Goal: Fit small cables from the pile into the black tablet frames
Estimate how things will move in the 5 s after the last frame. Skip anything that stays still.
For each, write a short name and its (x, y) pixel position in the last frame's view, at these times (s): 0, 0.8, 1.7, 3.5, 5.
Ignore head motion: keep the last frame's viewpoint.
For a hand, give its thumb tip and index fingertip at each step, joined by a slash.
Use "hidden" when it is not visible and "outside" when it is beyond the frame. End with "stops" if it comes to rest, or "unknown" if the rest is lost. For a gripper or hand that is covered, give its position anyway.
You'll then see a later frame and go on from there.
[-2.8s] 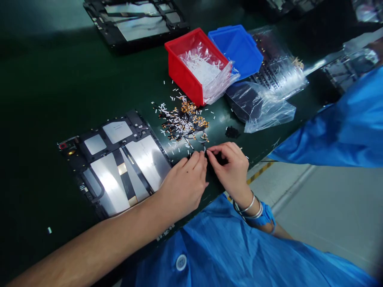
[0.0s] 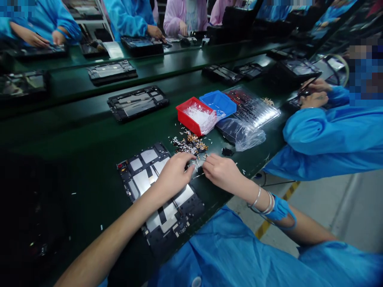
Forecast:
black tablet frame with silver panels: (138, 104) (138, 104) (138, 104) (123, 102) (163, 186)
small black flex cable: (199, 166) (196, 160) (174, 143) (182, 154) hidden
left hand: (191, 165)/(197, 160) (200, 157)/(197, 166) (175, 144)/(176, 130) (102, 103)/(97, 105) unknown
right hand: (205, 167)/(205, 170) (198, 155)/(198, 159) (175, 140)/(174, 144) (188, 143)/(183, 148) (178, 140)/(178, 136)

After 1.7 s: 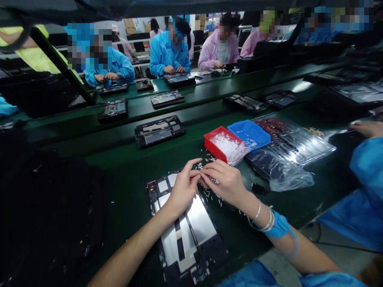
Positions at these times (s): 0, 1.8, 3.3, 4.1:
black tablet frame with silver panels: (159, 131) (159, 126) (184, 215) (184, 215)
small black flex cable: (200, 175) (207, 187) hidden (149, 225)
left hand: (201, 175)/(203, 161) (144, 128)/(140, 129) unknown
right hand: (202, 174)/(200, 176) (214, 178)/(208, 182) (204, 172)/(205, 167) (147, 219)/(149, 218)

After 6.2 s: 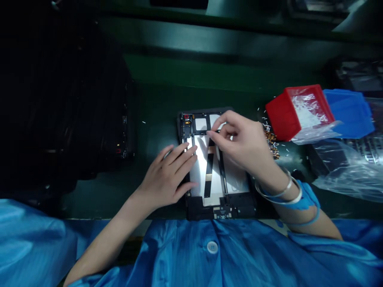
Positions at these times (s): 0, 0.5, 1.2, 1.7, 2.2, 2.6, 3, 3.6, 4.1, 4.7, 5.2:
black tablet frame with silver panels: (217, 163) (202, 162) (192, 52) (156, 45) stops
small black flex cable: hidden hidden hidden hidden (303, 165) (302, 154) (278, 132) (271, 137) (242, 157) (194, 158) (194, 159)
left hand: (198, 179)/(199, 157) (189, 191)/(177, 169) (194, 62)/(197, 61) (243, 99)/(245, 78) (299, 172)/(288, 168) (276, 156)/(288, 158) (264, 139)/(268, 125) (274, 134)/(274, 110) (202, 148)/(208, 121) (173, 179)/(187, 168) (175, 179)/(188, 168)
right hand: (210, 133)/(213, 133) (242, 178)/(241, 161) (263, 174)/(266, 175) (281, 179)/(276, 182) (302, 166)/(287, 168) (310, 153)/(293, 154) (293, 131)/(277, 132) (338, 115)/(334, 101) (242, 143)/(239, 142) (195, 149)/(194, 143) (195, 149)/(195, 146)

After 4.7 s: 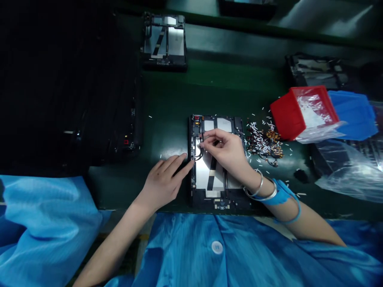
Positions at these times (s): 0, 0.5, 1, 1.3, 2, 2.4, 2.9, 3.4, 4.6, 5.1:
black tablet frame with silver panels: (218, 163) (218, 163) (218, 163) (218, 163) (218, 163) (218, 163) (220, 139) (210, 45) (202, 54) (202, 54)
small black flex cable: (200, 152) (200, 153) (201, 150) (201, 150) (205, 146) (205, 146) (205, 146) hidden hidden hidden
left hand: (178, 173)/(192, 163) (180, 173)/(193, 162) (188, 174)/(196, 160) (193, 175)/(199, 159) (201, 169)/(204, 159) (194, 163)/(197, 147) (197, 155)/(187, 126) (195, 56)/(189, 41) (271, 168)/(273, 164) (286, 169)/(277, 170)
right hand: (201, 144)/(200, 138) (201, 144)/(201, 141) (204, 141)/(205, 142) (204, 141)/(204, 142) (222, 134)/(219, 128) (249, 166)/(249, 159) (270, 166)/(256, 160) (273, 159)/(266, 162) (308, 175)/(303, 177) (295, 175)/(293, 177)

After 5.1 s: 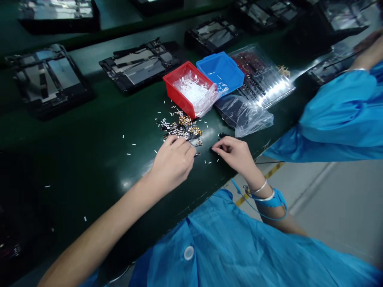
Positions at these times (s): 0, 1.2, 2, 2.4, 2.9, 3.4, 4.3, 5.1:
small black flex cable with gold tip: (197, 155) (193, 158) (191, 160) (191, 161) (193, 161) (197, 157) (202, 154) (195, 156)
left hand: (194, 154)/(191, 158) (191, 182)/(196, 173) (191, 182)/(195, 172) (191, 183)/(195, 171) (191, 183)/(196, 172) (193, 181)/(198, 168) (198, 176)/(200, 159) (198, 172)/(199, 185)
right hand: (214, 147)/(214, 149) (217, 139)/(216, 142) (213, 140)/(214, 143) (196, 156)/(195, 159) (199, 162)/(195, 158) (203, 161)/(199, 154) (212, 151)/(212, 155) (198, 175)/(196, 178)

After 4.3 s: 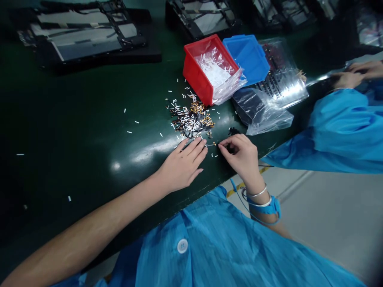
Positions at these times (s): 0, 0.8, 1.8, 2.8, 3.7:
left hand: (203, 167)/(208, 149) (209, 163)/(207, 176) (207, 177)/(210, 152) unknown
right hand: (221, 144)/(221, 147) (209, 166)/(207, 169) (213, 151)/(213, 143) (219, 152)/(212, 143) (225, 149)/(215, 142)

